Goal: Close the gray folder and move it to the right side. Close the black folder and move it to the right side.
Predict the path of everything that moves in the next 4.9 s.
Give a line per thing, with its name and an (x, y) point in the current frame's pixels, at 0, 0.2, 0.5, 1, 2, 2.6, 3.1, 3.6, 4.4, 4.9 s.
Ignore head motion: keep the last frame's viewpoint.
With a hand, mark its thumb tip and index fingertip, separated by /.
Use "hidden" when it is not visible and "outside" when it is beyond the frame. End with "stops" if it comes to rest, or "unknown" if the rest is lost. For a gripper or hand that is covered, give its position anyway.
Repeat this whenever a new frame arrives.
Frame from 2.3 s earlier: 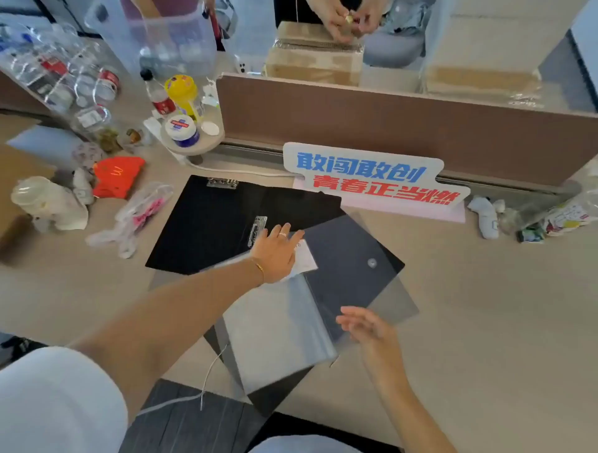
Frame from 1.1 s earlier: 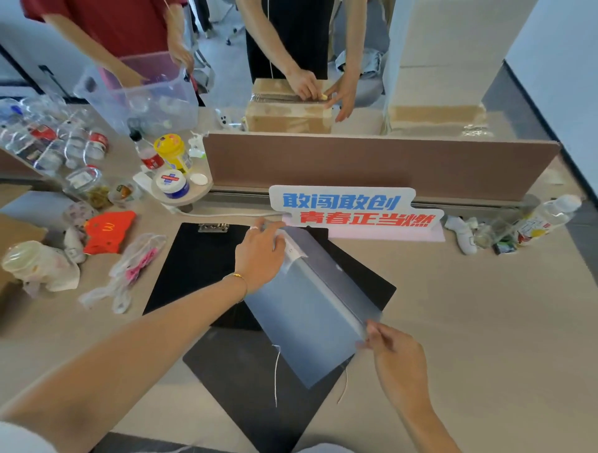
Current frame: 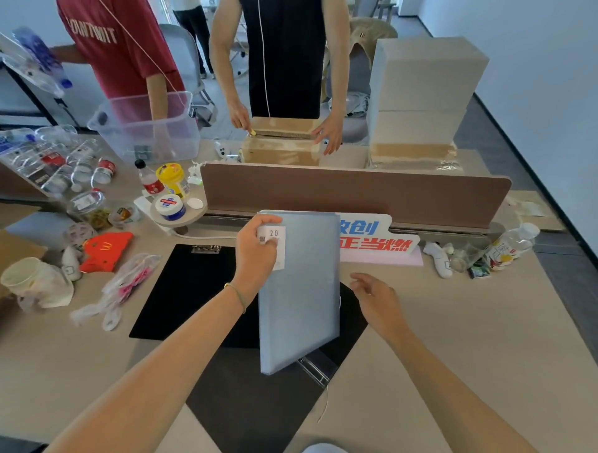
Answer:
translucent gray folder: (299, 290) (306, 285) (316, 296) (384, 310) (442, 363) (447, 329) stops
black clip folder: (220, 290) (220, 290) (220, 290) (220, 290) (220, 290) (220, 290) (220, 290) (220, 290) (145, 250) (141, 246)
left hand: (271, 241)/(279, 223) (266, 235)/(272, 215) (265, 238)/(270, 217) (359, 290)/(348, 252) (433, 344)/(419, 310) (403, 315)/(393, 284) (304, 286)/(289, 258) (202, 299)/(186, 279) (157, 301)/(148, 296) (141, 298)/(135, 291)
right hand: (355, 284)/(351, 276) (354, 280)/(360, 268) (363, 287)/(361, 289) (440, 310)/(440, 304) (514, 368)/(520, 354) (492, 338)/(492, 310) (363, 288)/(364, 266) (260, 295)/(253, 274) (251, 322)/(246, 311) (253, 329)/(247, 315)

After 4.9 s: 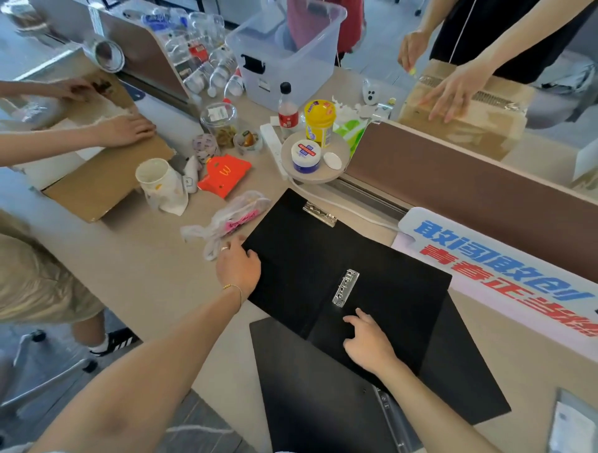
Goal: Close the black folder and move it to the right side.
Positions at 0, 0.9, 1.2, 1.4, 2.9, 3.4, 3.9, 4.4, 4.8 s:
black clip folder: (335, 288) (387, 342) (424, 348) (410, 339) (399, 333) (467, 379) outside outside outside
left hand: (249, 251)/(244, 238) (359, 300)/(358, 284) (444, 356)/(438, 331) (468, 383)/(458, 356) (391, 304)/(376, 287) (455, 337)/(449, 315) (558, 443)/(539, 409) outside outside/(573, 449)
right hand: (350, 340)/(345, 316) (430, 392)/(432, 358) (472, 401)/(477, 368) (487, 415)/(492, 380) (444, 380)/(448, 354) (541, 432)/(548, 403) outside outside outside

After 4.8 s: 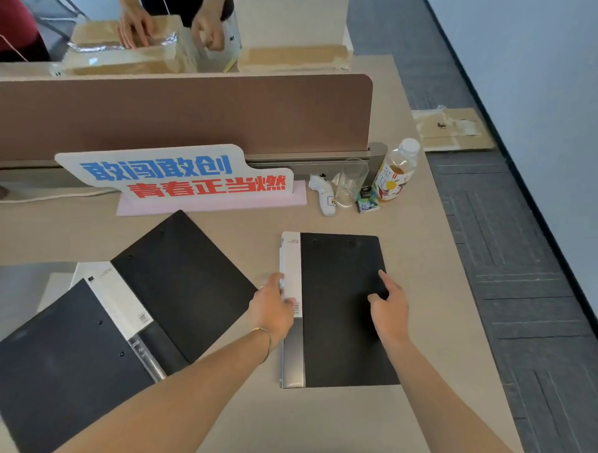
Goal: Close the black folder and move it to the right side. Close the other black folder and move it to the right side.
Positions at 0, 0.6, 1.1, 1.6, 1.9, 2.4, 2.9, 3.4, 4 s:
black clip folder: (126, 322) (126, 322) (126, 322) (122, 329) (122, 326) (107, 304) (71, 291) (86, 291) (57, 274)
left hand: (289, 296)/(282, 273) (218, 301)/(224, 281) (86, 374)/(93, 349) (76, 317)/(72, 287) (83, 290)/(84, 265) (58, 258)/(66, 240) (31, 197)/outside (43, 200)/(13, 180) outside
right hand: (373, 296)/(379, 271) (295, 311)/(293, 282) (189, 346)/(186, 323) (179, 383)/(192, 356) (170, 391)/(185, 361) (176, 351)/(170, 338) (165, 295)/(153, 285) (175, 292)/(160, 286) (153, 266)/(151, 257)

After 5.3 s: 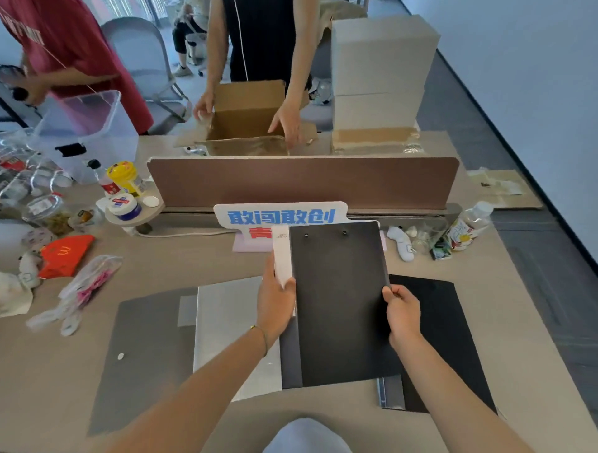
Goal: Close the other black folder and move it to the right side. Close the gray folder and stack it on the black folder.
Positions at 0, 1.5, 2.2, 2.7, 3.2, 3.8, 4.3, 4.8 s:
black clip folder: (335, 304) (415, 342) (428, 327) stops
translucent gray folder: (194, 346) (194, 346) (194, 346) (194, 346) (212, 343) (231, 336) stops
left hand: (299, 273)/(281, 250) (402, 308)/(389, 284) (295, 304)/(287, 278) (162, 345)/(159, 324) (95, 385)/(93, 372) (113, 378)/(117, 369) (132, 369)/(141, 361) (151, 350)/(152, 352)
right hand: (385, 291)/(378, 293) (450, 336)/(456, 317) (332, 315)/(326, 285) (208, 342)/(203, 315) (174, 362)/(179, 342) (179, 363)/(182, 344) (211, 340)/(221, 325) (216, 352)/(220, 335)

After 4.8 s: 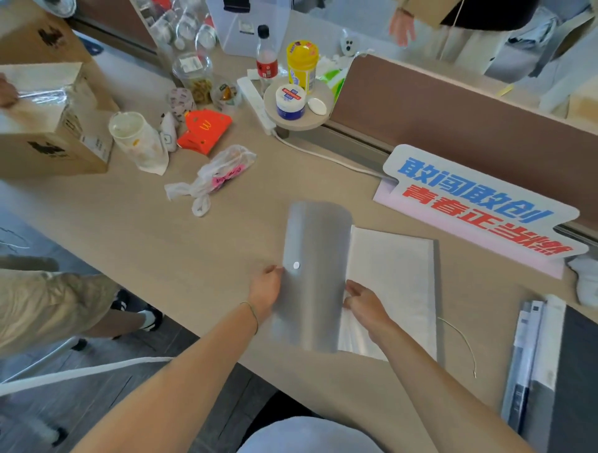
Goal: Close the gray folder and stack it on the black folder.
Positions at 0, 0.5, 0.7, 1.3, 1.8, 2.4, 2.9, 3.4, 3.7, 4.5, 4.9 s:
translucent gray folder: (348, 288) (376, 288) (395, 291) (436, 309) (417, 309) (429, 309) (488, 307) (569, 378) (549, 389) (533, 393) (536, 391)
left hand: (280, 272)/(283, 276) (336, 250)/(350, 257) (384, 258)/(402, 272) (470, 322)/(453, 309) (423, 313)/(406, 299) (434, 290)/(432, 283) (491, 287)/(499, 285) (583, 359)/(585, 358) (562, 373)/(551, 373) (565, 376)/(554, 358) outside/(557, 355)
right hand: (348, 308)/(347, 288) (381, 309)/(370, 282) (408, 304)/(405, 281) (508, 317)/(505, 299) (484, 335)/(485, 323) (490, 344)/(485, 331) (591, 356)/(585, 334) outside outside outside outside

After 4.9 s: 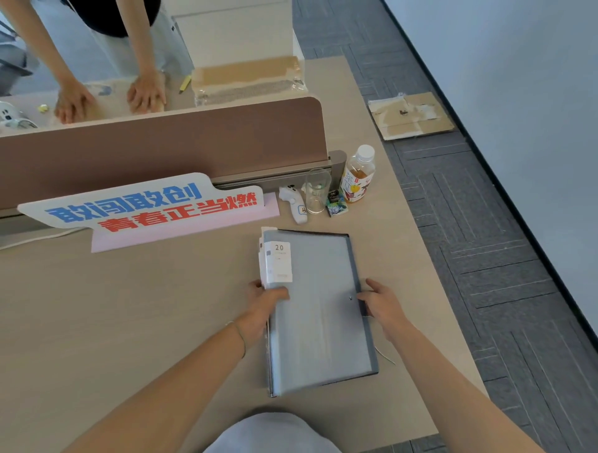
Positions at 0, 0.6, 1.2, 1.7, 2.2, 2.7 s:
black clip folder: hidden (317, 272) (278, 208) (287, 277) (293, 295) (295, 299)
translucent gray folder: (318, 310) (306, 298) (274, 286) (229, 289) (236, 277) (238, 274)
left hand: (293, 293)/(277, 287) (251, 308)/(253, 292) (219, 294)/(228, 276) (187, 279)/(194, 274) (199, 265)/(207, 264) (202, 264)/(205, 261)
right hand: (357, 298)/(366, 284) (373, 278)/(363, 267) (348, 258)/(324, 264) (285, 249)/(275, 254) (280, 237)/(275, 242) (278, 237)/(278, 240)

